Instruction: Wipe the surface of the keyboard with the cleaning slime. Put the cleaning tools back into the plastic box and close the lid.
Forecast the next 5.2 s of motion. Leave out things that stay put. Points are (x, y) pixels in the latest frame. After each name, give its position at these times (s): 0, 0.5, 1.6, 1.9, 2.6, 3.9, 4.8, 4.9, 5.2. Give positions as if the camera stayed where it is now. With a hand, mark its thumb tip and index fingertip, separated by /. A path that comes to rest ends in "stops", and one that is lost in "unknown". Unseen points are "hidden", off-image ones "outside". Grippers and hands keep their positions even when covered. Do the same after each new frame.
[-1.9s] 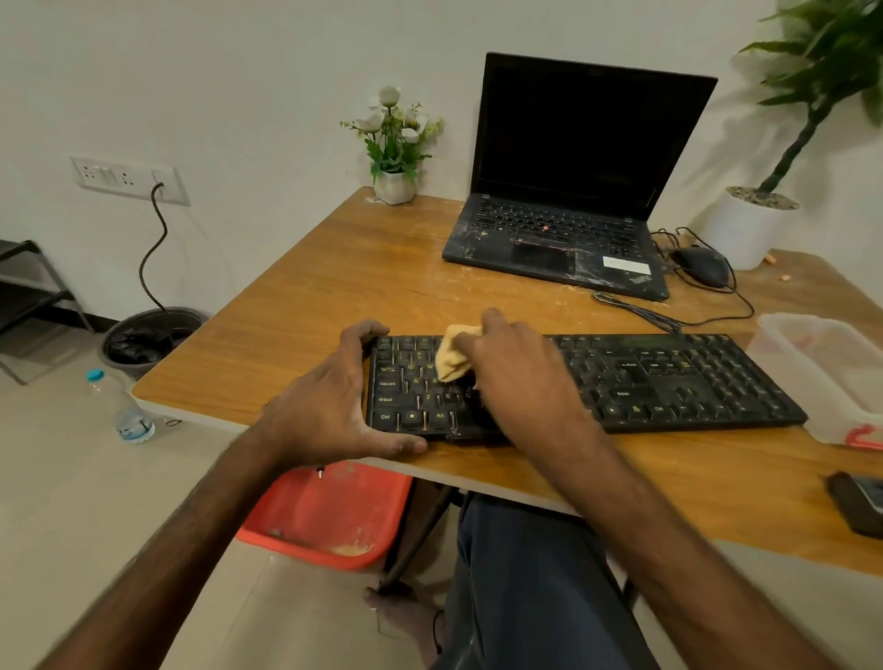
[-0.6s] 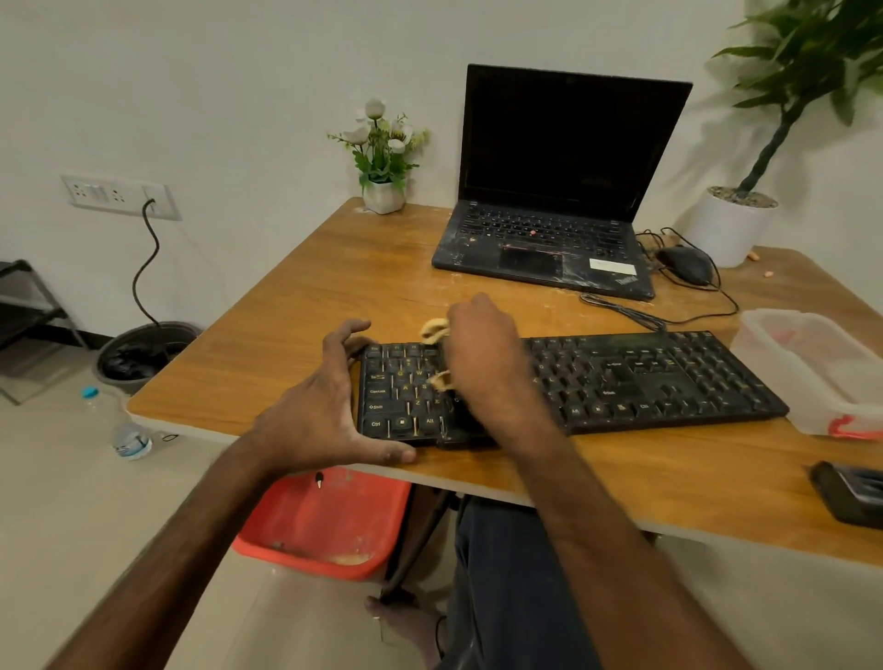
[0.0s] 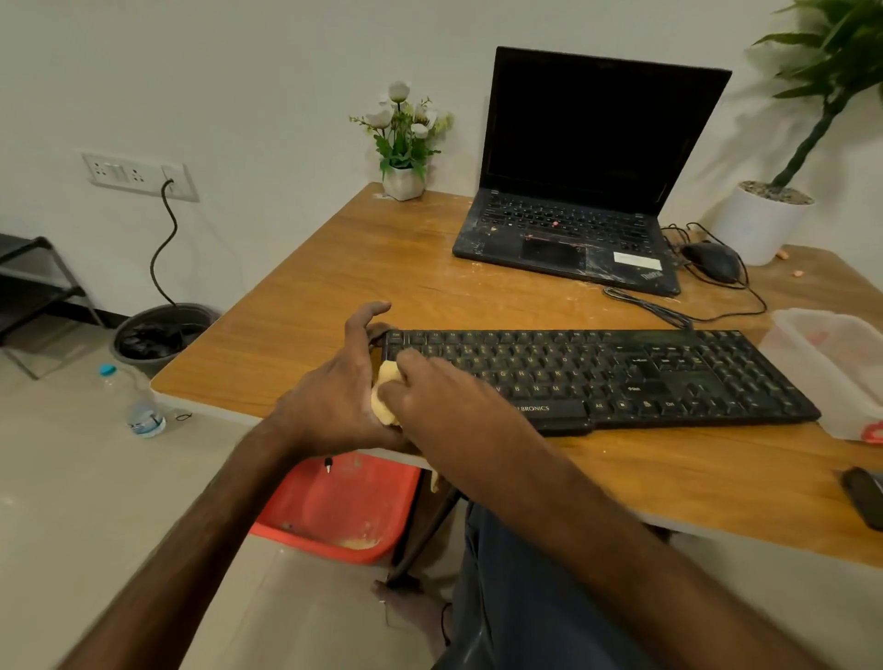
black keyboard: (593, 378) (594, 380) (581, 381) (592, 381) (600, 381) (678, 379) stops
yellow cleaning cloth: (386, 392) (456, 402) (680, 378) (623, 357) (381, 395) (550, 387) (842, 386) (846, 387) outside
left hand: (427, 445)/(392, 296) (431, 448)/(396, 310) (430, 449)/(398, 321) (431, 450)/(400, 323) (427, 443)/(392, 298) (511, 359)/(491, 323) (872, 335)/(867, 331) outside/(882, 323) outside
right hand: (403, 412)/(387, 383) (473, 431)/(450, 377) (679, 361)/(656, 339) (620, 336)/(612, 324) (393, 375)/(383, 354) (570, 367)/(548, 337) outside outside/(876, 339) outside

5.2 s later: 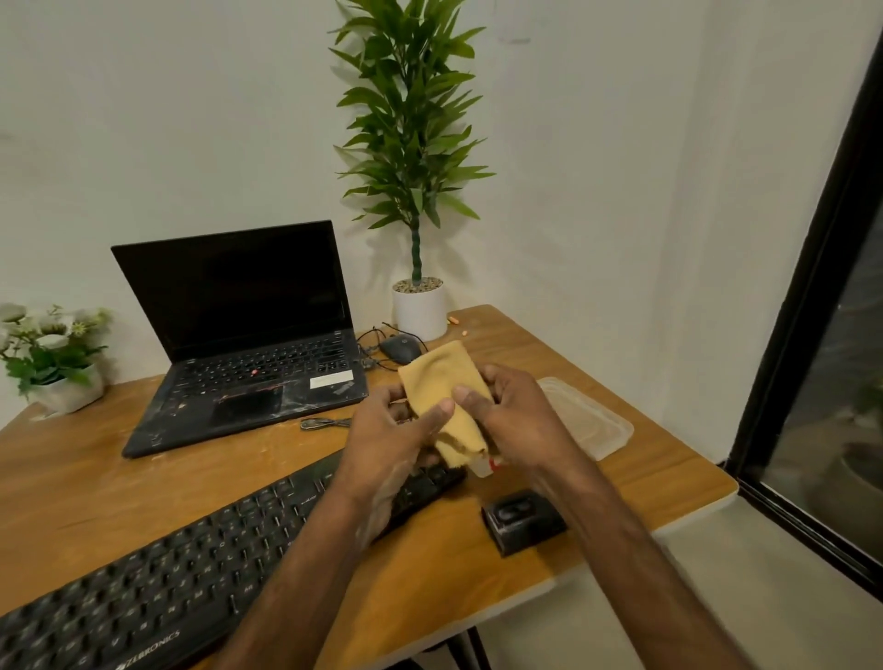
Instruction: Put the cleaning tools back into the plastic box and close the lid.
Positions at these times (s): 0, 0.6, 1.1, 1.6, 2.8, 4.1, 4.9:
yellow cleaning cloth: (447, 401) (468, 401) (474, 418) (488, 426) (524, 499) stops
small black cleaning kit: (523, 521) (523, 521) (523, 521) (523, 521) (513, 407) (507, 469) (507, 469)
translucent plastic lid: (589, 419) (589, 419) (589, 419) (589, 419) hidden (562, 405) (634, 456)
left hand: (451, 399)/(429, 383) (472, 400)/(447, 365) (457, 398)/(445, 384) (459, 405)/(450, 375) (482, 518)/(455, 458) (510, 544)/(464, 447) (509, 544)/(459, 444)
right hand: (454, 382)/(449, 371) (475, 397)/(482, 378) (492, 402)/(478, 380) (498, 403)/(483, 387) (501, 414)/(528, 384) (580, 433)/(570, 411) (676, 533)/(674, 499)

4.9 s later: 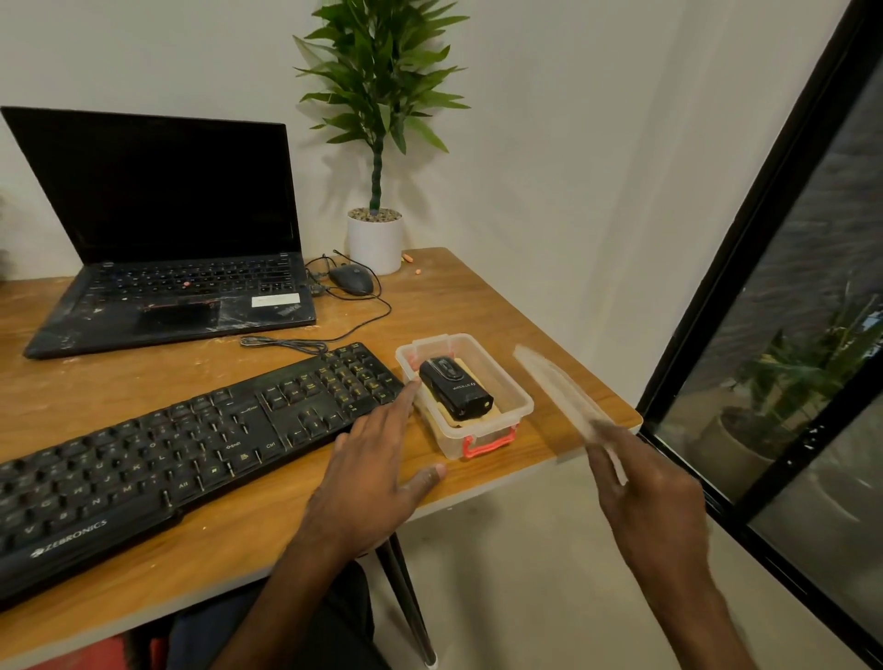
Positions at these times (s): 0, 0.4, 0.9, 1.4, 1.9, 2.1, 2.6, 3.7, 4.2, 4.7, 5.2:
small black cleaning kit: (455, 387) (455, 387) (455, 387) (455, 387) (455, 387) (455, 387) (455, 387) (445, 350) (421, 293) (414, 277) (413, 276)
clear plastic box with red latches: (462, 399) (462, 399) (462, 399) (457, 402) (454, 400) (460, 408) (467, 403) (452, 364) (422, 300) (414, 282) (414, 280)
translucent plastic lid: (563, 394) (529, 334) (462, 384) (458, 377) (457, 381) (460, 389) (466, 384) (452, 346) (421, 287) (413, 271) (413, 269)
left hand: (448, 456)/(410, 365) (449, 457)/(410, 364) (455, 450)/(402, 367) (448, 427)/(425, 362) (444, 420)/(429, 365) (446, 436)/(430, 387) (473, 432)/(462, 384) (468, 388)/(465, 342) (430, 320)/(423, 299) (419, 302)/(414, 284) (415, 297)/(413, 282)
right hand: (591, 451)/(594, 423) (565, 373)/(573, 361) (506, 402)/(528, 381) (493, 411)/(498, 373) (492, 425)/(494, 383) (513, 422)/(506, 389) (527, 442)/(549, 398) (478, 387)/(483, 349) (434, 321)/(448, 288) (421, 304)/(435, 273) (419, 303)/(435, 270)

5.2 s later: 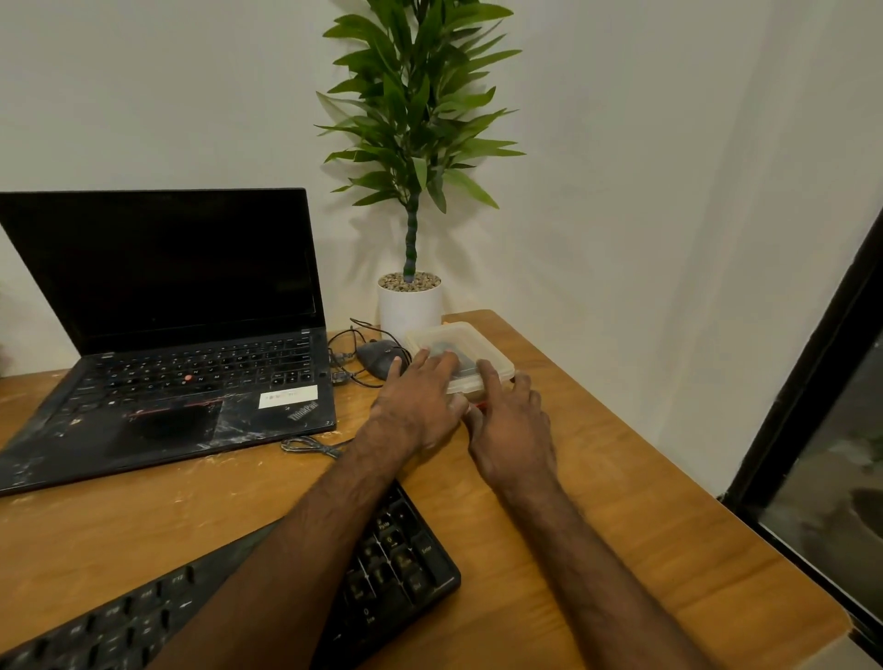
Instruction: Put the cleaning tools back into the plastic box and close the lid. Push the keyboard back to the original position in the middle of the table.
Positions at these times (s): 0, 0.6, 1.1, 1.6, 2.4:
black keyboard: (200, 601) (200, 601) (184, 619) (228, 591) (235, 435)
left hand: (462, 390)/(458, 367) (447, 430)/(451, 356) outside outside outside
right hand: (466, 398)/(486, 353) (469, 410)/(499, 357) (376, 519)/(408, 455) (337, 640)/(408, 493) (285, 489)/(361, 380)

